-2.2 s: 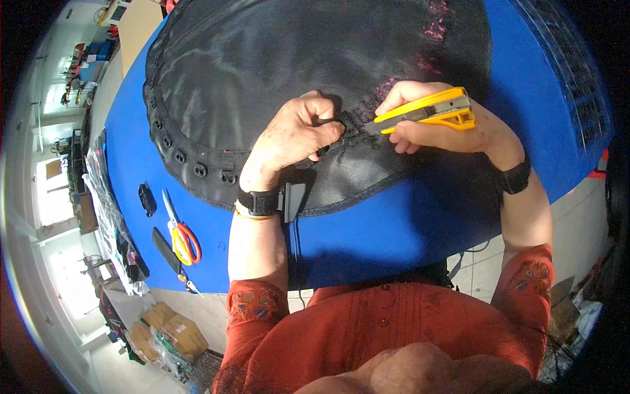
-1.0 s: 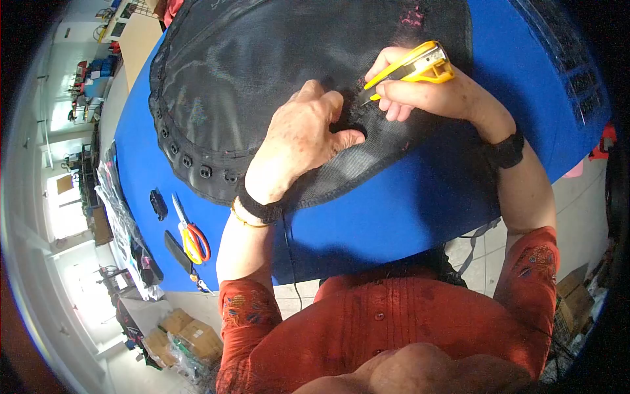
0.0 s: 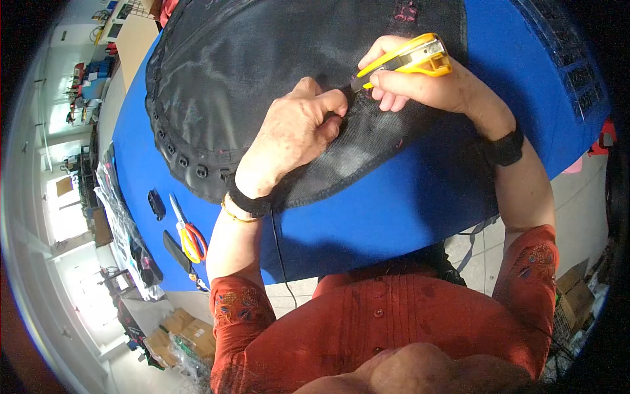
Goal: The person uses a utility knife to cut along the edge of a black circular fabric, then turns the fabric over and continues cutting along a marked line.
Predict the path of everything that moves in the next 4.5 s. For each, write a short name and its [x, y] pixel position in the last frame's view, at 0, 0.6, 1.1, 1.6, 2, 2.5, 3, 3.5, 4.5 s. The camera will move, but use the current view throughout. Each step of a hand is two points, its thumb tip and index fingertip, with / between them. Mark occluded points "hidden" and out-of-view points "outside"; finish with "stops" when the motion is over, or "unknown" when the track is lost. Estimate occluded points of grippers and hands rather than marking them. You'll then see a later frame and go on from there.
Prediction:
yellow utility knife: [407, 60] [408, 65] [396, 74] [397, 64] [448, 162] [402, 192] [396, 190] [389, 188] [382, 197]
left hand: [336, 123]/[338, 111] [331, 120]/[327, 110] [329, 120]/[324, 116] [329, 120]/[324, 118] [337, 145]/[330, 143] [333, 150]/[325, 146] stops
right hand: [375, 80]/[360, 72] [376, 88]/[360, 80] [364, 99]/[351, 88] [365, 88]/[354, 80] [410, 170]/[403, 144] [371, 196]/[373, 163] [369, 191]/[372, 160] [363, 187]/[367, 157] [357, 194]/[361, 170]

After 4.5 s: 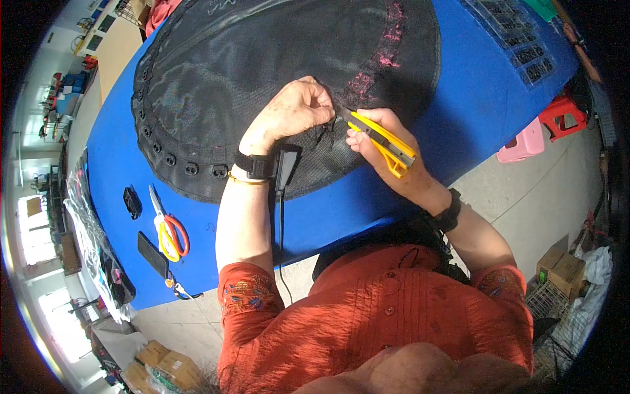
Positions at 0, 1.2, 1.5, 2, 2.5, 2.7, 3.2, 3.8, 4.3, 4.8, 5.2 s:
yellow utility knife: [382, 139] [389, 132] [386, 132] [384, 139] [396, 128] [392, 125] [390, 128] stops
right hand: [360, 138]/[361, 118] [366, 133]/[364, 111] [366, 131]/[360, 112] [360, 142]/[357, 126] [374, 125]/[369, 107] [371, 123]/[366, 105] [366, 125]/[363, 107] [364, 133]/[361, 115] [366, 130]/[362, 112] stops

